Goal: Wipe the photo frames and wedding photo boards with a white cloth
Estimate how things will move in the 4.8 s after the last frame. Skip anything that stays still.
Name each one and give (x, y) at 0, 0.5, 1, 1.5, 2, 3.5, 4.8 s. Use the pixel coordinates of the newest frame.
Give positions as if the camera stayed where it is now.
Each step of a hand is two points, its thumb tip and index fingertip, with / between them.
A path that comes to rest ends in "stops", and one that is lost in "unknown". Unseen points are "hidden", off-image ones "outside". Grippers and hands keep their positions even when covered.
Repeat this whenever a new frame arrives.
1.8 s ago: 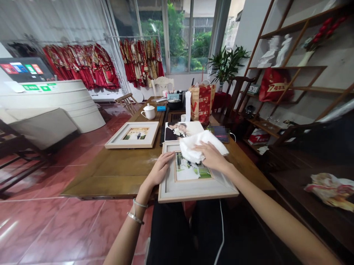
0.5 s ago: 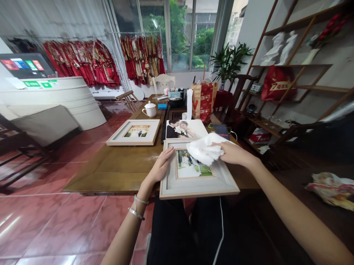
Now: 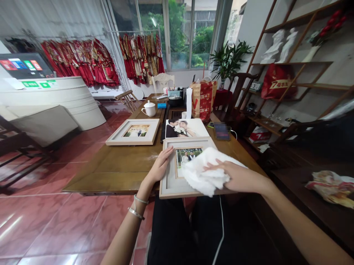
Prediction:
white cloth: (209, 172) (205, 150) (205, 156) (205, 155) (192, 161) (225, 173) (179, 142)
left hand: (168, 158)/(175, 149) (168, 158)/(175, 149) (168, 158)/(175, 149) (167, 158)/(175, 150) (169, 157)/(174, 148) (169, 159)/(176, 151) (170, 160)/(178, 157)
right hand: (219, 179)/(201, 171) (217, 160)/(206, 149) (221, 166)/(208, 155) (219, 162)/(208, 154) (201, 175)/(187, 161) (236, 183)/(218, 175) (179, 153)/(168, 144)

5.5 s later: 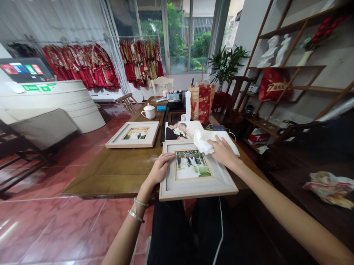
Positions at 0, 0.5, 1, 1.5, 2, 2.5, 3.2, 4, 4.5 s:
white cloth: (215, 142) (214, 177) (198, 161) (219, 155) (197, 164) (214, 151) (224, 156) (236, 163) (237, 163)
wooden frame with garden wedding photo: (193, 165) (192, 166) (193, 166) (193, 165) (194, 166) (194, 165) (192, 165) (182, 168) (174, 170)
left hand: (169, 161)/(178, 156) (170, 161)/(178, 156) (168, 161)/(174, 151) (168, 162)/(174, 151) (168, 162)/(174, 151) (168, 161)/(174, 152) (168, 161)/(174, 151) (156, 165)/(146, 151) (146, 170)/(136, 155)
right hand: (213, 150)/(206, 144) (225, 184)/(210, 182) (201, 175)/(186, 168) (228, 164)/(213, 158) (206, 180)/(187, 172) (221, 160)/(207, 152) unknown

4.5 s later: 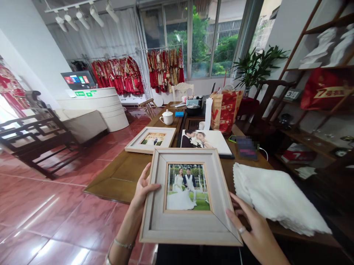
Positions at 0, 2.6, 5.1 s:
wooden frame with garden wedding photo: (188, 188) (189, 184) (153, 139)
left hand: (159, 183)/(151, 163) (136, 143)/(133, 146) unknown
right hand: (230, 211)/(228, 192) (223, 194)/(224, 181) (181, 149)/(177, 145)

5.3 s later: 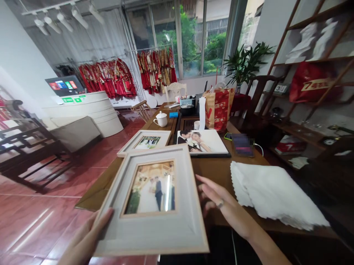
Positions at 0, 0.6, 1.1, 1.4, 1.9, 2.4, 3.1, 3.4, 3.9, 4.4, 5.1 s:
white cloth: (274, 191) (274, 191) (263, 185) (267, 184) (266, 183) (265, 183) (266, 184) (267, 167) (227, 160) (224, 160) (233, 179)
wooden frame with golden hall wedding photo: (152, 188) (186, 199) (199, 194) (207, 193) (209, 195) (207, 192) (209, 194) stops
left hand: (116, 207)/(116, 210) (155, 211)/(152, 213) (170, 205)/(165, 207) (180, 207)/(174, 209) (181, 194)/(182, 177) (177, 193)/(180, 176) (176, 195)/(189, 184) (179, 193)/(189, 181) (178, 193)/(187, 178) (178, 191)/(187, 178) (178, 190)/(186, 178)
right hand: (204, 186)/(195, 176) (258, 210)/(256, 184) (268, 200)/(256, 182) (274, 202)/(260, 183) (274, 202)/(260, 184) (274, 201)/(261, 184) (274, 201)/(263, 185) (274, 185)/(269, 167) (227, 170)/(218, 160) (226, 175)/(214, 160) (245, 197)/(222, 177)

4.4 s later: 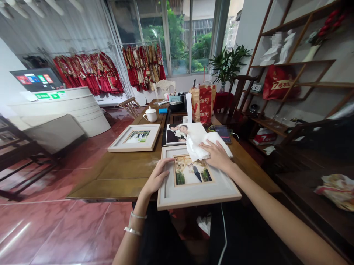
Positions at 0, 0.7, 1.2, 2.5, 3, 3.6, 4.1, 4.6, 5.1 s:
white cloth: (206, 145) (212, 158) (206, 173) (220, 158) (208, 161) (211, 148) (199, 176) (198, 145) (196, 149)
right hand: (207, 157)/(198, 146) (220, 170)/(204, 158) (217, 188)/(196, 178) (226, 168)/(213, 157) (215, 175)/(196, 163) (210, 159)/(199, 148) (209, 194)/(190, 184) (196, 151)/(189, 146) (197, 158)/(188, 151)

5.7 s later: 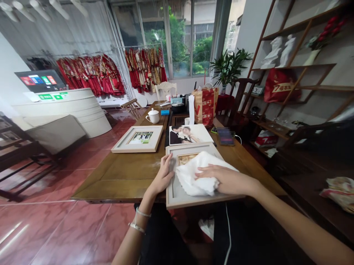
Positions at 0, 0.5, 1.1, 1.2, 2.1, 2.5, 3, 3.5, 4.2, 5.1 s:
white cloth: (202, 173) (207, 150) (219, 161) (217, 149) (206, 152) (211, 162) (212, 155) (212, 184) (202, 145) (208, 144)
right hand: (215, 185)/(195, 179) (208, 165)/(193, 153) (232, 172)/(211, 163) (222, 160)/(206, 150) (216, 163)/(202, 153) (222, 176)/(205, 167) (220, 166)/(208, 156) (226, 196)/(207, 185) (208, 155)/(196, 147) (210, 154)/(200, 146)

